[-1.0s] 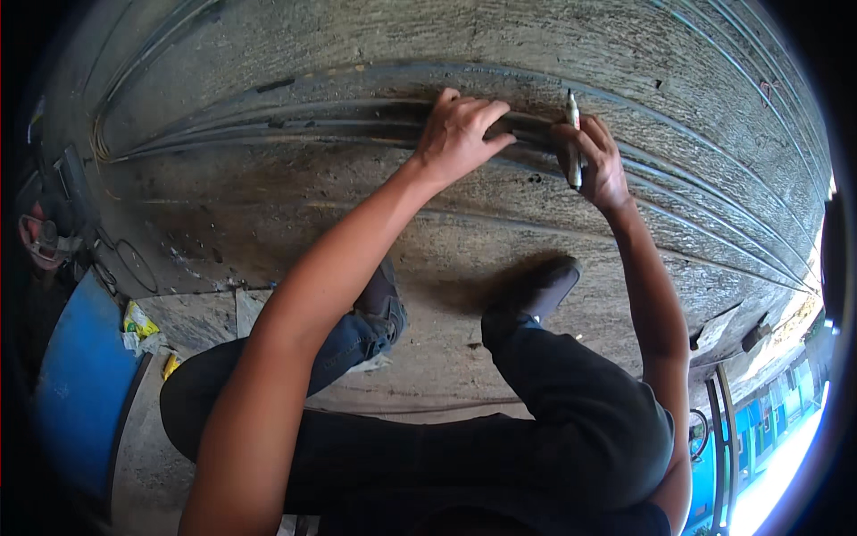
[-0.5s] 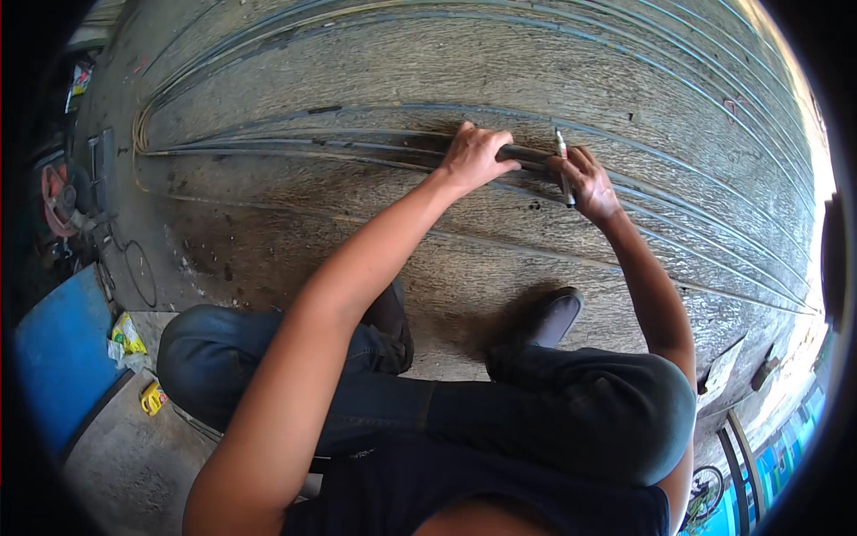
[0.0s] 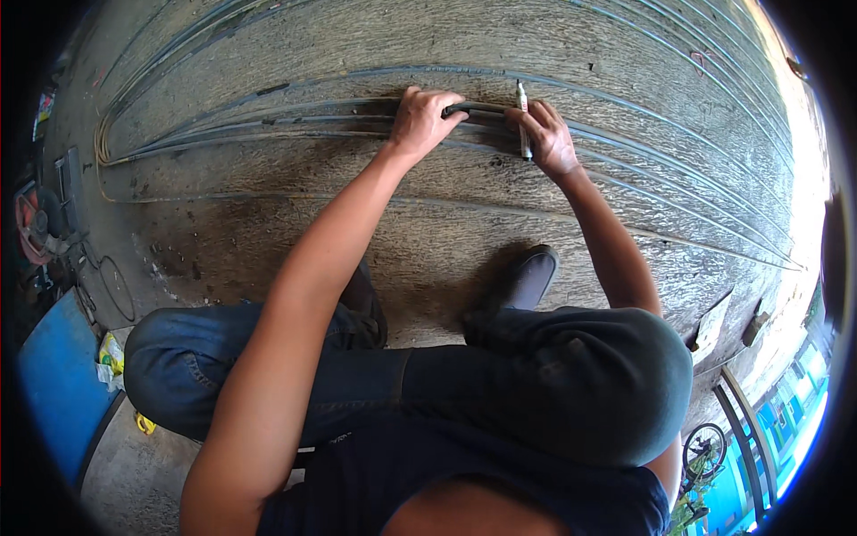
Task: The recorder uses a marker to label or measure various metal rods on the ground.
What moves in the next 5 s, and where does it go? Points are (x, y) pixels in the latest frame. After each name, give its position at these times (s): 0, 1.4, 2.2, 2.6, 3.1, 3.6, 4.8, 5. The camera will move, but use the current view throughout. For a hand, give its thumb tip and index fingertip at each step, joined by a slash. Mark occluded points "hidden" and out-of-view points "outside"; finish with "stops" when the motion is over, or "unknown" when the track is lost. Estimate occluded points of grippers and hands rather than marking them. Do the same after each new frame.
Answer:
white marker pen with black tip: (524, 121) (504, 84) (512, 83) (511, 83) (506, 84) (513, 82) stops
right hand: (520, 127)/(509, 111) (475, 95)/(480, 95) (479, 91)/(483, 90) (479, 89)/(483, 90) (476, 94)/(480, 93) (480, 89)/(482, 89) stops

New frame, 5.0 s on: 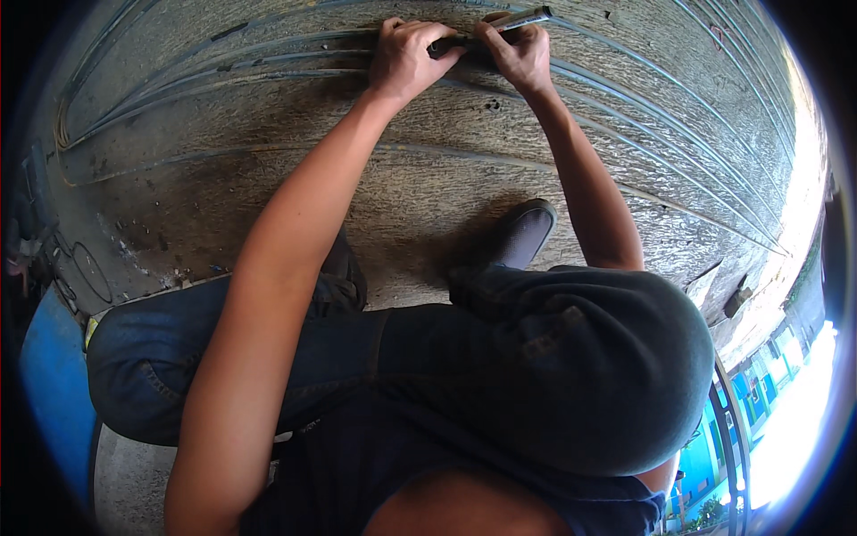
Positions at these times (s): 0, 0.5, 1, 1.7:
white marker pen with black tip: (517, 21) (514, 22) (532, 88) (512, 80)
left hand: (460, 49)/(453, 34) (462, 50)/(453, 34) (459, 66)/(444, 52) (419, 43)/(395, 20)
right hand: (480, 26)/(483, 23) (475, 30)/(479, 27) (532, 88)/(518, 63) (514, 81)/(499, 57)

